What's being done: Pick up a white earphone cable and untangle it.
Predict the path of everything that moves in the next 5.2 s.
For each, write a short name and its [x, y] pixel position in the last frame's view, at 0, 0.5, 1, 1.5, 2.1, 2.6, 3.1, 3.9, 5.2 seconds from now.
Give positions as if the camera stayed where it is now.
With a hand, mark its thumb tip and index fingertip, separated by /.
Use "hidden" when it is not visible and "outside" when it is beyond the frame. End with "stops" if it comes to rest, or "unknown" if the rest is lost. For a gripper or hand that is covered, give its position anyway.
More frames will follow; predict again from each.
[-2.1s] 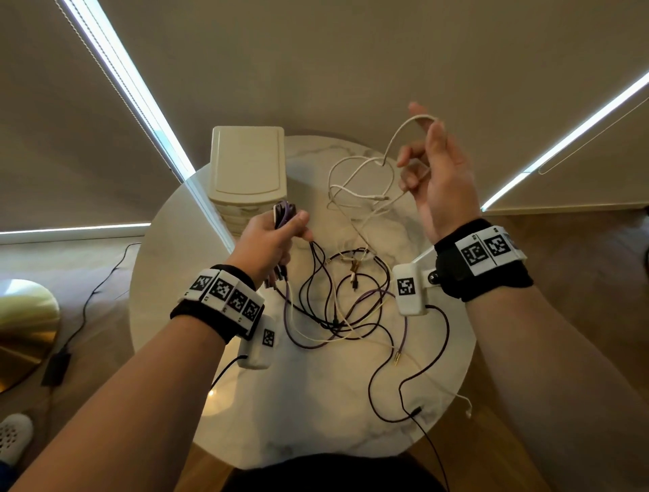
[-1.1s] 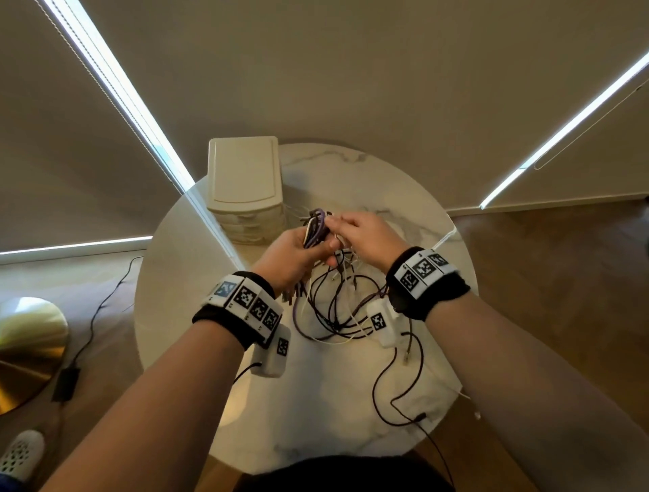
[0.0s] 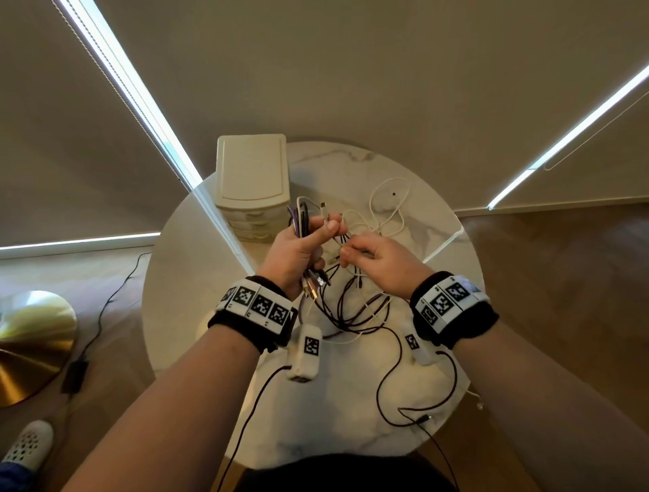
white earphone cable: [343, 228] [385, 227] [388, 222] [334, 235] [359, 249] [355, 244] [402, 212] [335, 223] [310, 215]
left hand: [333, 225]/[337, 222] [349, 240]/[355, 245] [348, 271]/[347, 271] [327, 234]/[341, 244] [319, 245]/[321, 253] [344, 250]/[341, 250] [300, 260]/[301, 266] [294, 226]/[303, 243] [257, 207]/[275, 213]
right hand: [340, 250]/[342, 265] [404, 188]/[389, 200] [419, 198]/[402, 196] [347, 235]/[348, 221] [374, 244]/[366, 243] [364, 246]/[381, 215] [457, 171]/[472, 155] [338, 226]/[340, 230] [410, 307]/[425, 298]

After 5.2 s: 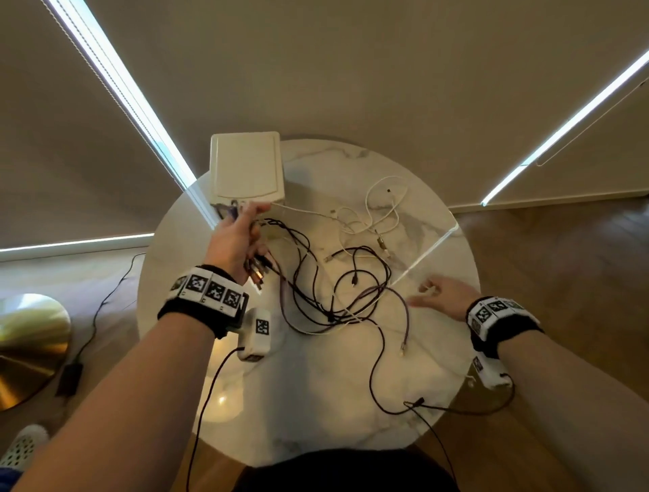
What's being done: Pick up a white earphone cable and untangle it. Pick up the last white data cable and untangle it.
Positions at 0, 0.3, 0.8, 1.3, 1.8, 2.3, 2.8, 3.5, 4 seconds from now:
bundle of black, purple and white cables: [304, 266] [312, 270] [313, 239] [311, 250] [315, 212] [330, 203] [296, 202] [229, 148] [213, 129]
left hand: [251, 205]/[269, 211] [328, 240]/[319, 260] [276, 195]/[289, 208] [261, 174]/[276, 179] [263, 172]/[262, 189] [291, 184]/[311, 196] [299, 185]/[303, 171] [220, 115]/[230, 103] [201, 92]/[214, 79]
right hand: [406, 302]/[421, 293] [315, 272]/[320, 198] [322, 260]/[329, 266] [354, 323]/[354, 323] [358, 235]/[362, 240] [358, 181]/[360, 197] [323, 273]/[334, 309] [352, 361]/[368, 330] [388, 308]/[383, 339]

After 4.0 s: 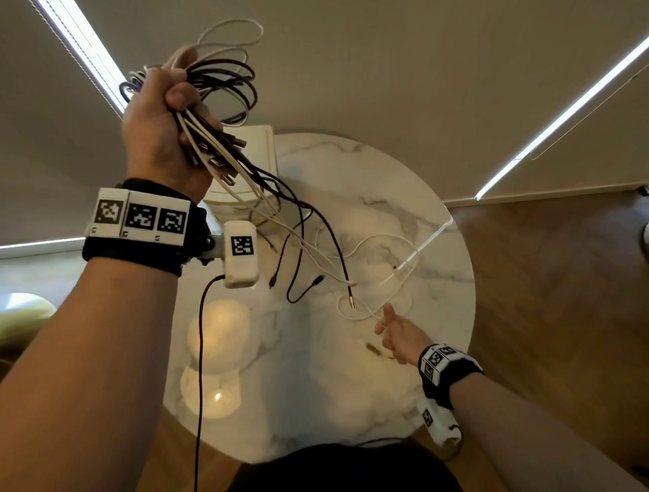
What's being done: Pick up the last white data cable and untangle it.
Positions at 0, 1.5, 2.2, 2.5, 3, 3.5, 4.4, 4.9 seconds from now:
bundle of black, purple and white cables: [203, 122] [262, 282] [284, 284] [290, 283] [284, 256] [292, 252] [260, 229] [266, 228]
white data cable: [377, 276] [367, 289] [350, 283] [350, 285] [354, 270] [357, 269] [316, 256] [324, 264]
left hand: [189, 83]/[203, 69] [266, 211]/[278, 232] [306, 192]/[326, 228] [323, 221]/[329, 236] [292, 172]/[303, 187] [324, 197]/[319, 180] [254, 140]/[258, 147] [277, 147]/[279, 157]
right hand: [384, 303]/[379, 334] [366, 228]/[369, 232] [315, 206]/[319, 198] [322, 215]/[316, 217] [338, 236]/[349, 247] [371, 206]/[364, 217] [378, 295]/[373, 302] [316, 269]/[323, 295]

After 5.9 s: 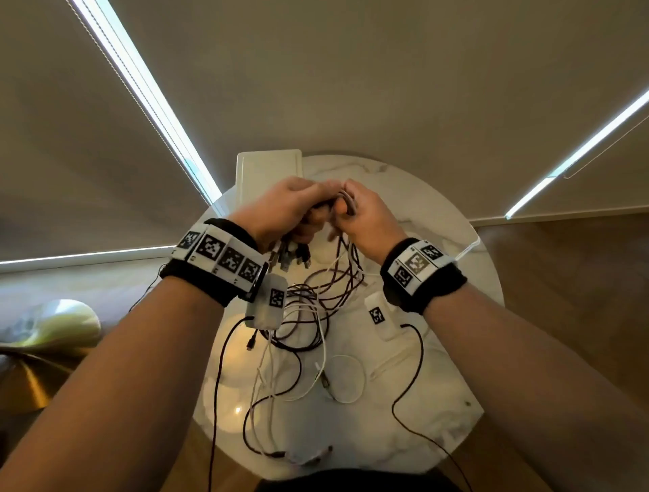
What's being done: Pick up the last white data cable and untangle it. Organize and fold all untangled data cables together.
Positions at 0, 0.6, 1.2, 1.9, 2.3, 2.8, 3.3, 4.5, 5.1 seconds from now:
bundle of black, purple and white cables: [324, 259] [354, 149] [320, 239] [303, 245] [333, 148] [333, 235] [332, 211] [319, 241] [313, 240]
left hand: [338, 180]/[340, 210] [284, 159]/[299, 179] [252, 184]/[271, 198] [208, 161]/[231, 170] [218, 150]/[241, 162] [292, 182]/[296, 205] [304, 182]/[310, 206] [326, 215]/[332, 221] [304, 191]/[303, 202]
right hand: [322, 206]/[331, 208] [383, 139]/[405, 160] [351, 294]/[364, 303] [361, 330]/[369, 326] [438, 203]/[435, 207] [369, 262]/[397, 233] [329, 231]/[339, 231] [338, 284]/[348, 309] [341, 288]/[355, 300]

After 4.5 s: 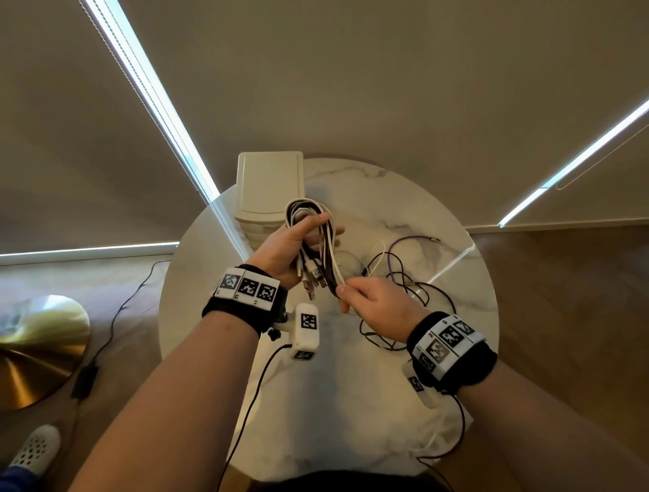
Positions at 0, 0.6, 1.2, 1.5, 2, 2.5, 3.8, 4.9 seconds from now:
bundle of black, purple and white cables: [320, 243] [315, 242] [320, 254] [343, 241] [342, 242] [324, 230] [332, 235] [306, 261]
left hand: [328, 217]/[334, 224] [307, 193]/[307, 204] [322, 210]/[319, 221] [365, 236]/[360, 261] [361, 249]/[368, 250] [337, 217]/[339, 214] [351, 214]/[348, 225] [325, 252]/[321, 259]
right hand: [339, 286]/[348, 311] [342, 291]/[355, 303] [382, 220]/[396, 238] [352, 186]/[364, 200] [365, 200]/[367, 202] [377, 209]/[373, 235] [321, 267]/[328, 258] [378, 235]/[388, 246]

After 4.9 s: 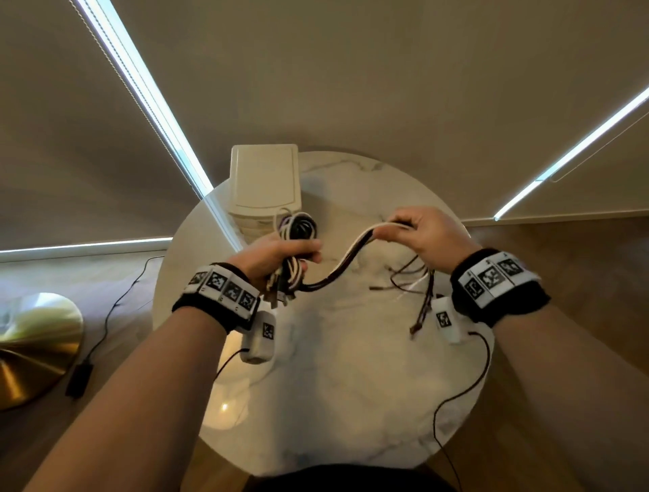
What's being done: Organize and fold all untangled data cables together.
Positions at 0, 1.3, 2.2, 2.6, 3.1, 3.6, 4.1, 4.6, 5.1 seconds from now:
bundle of black, purple and white cables: [302, 256] [331, 259] [305, 245] [305, 245] [317, 250] [308, 234] [287, 223] [309, 252] [329, 250]
left hand: [321, 246]/[318, 254] [348, 229]/[355, 250] [313, 221]/[308, 233] [311, 225]/[316, 233] [333, 227]/[330, 234] [328, 222]/[319, 232] [296, 199]/[293, 207] [324, 237]/[341, 241] [356, 254]/[345, 263]
right hand: [375, 229]/[386, 240] [356, 210]/[366, 218] [351, 241]/[358, 250] [363, 237]/[341, 259] [343, 233]/[344, 247] [336, 282]/[370, 233] [329, 243]/[326, 251] [331, 265]/[337, 294] [341, 266]/[343, 293]

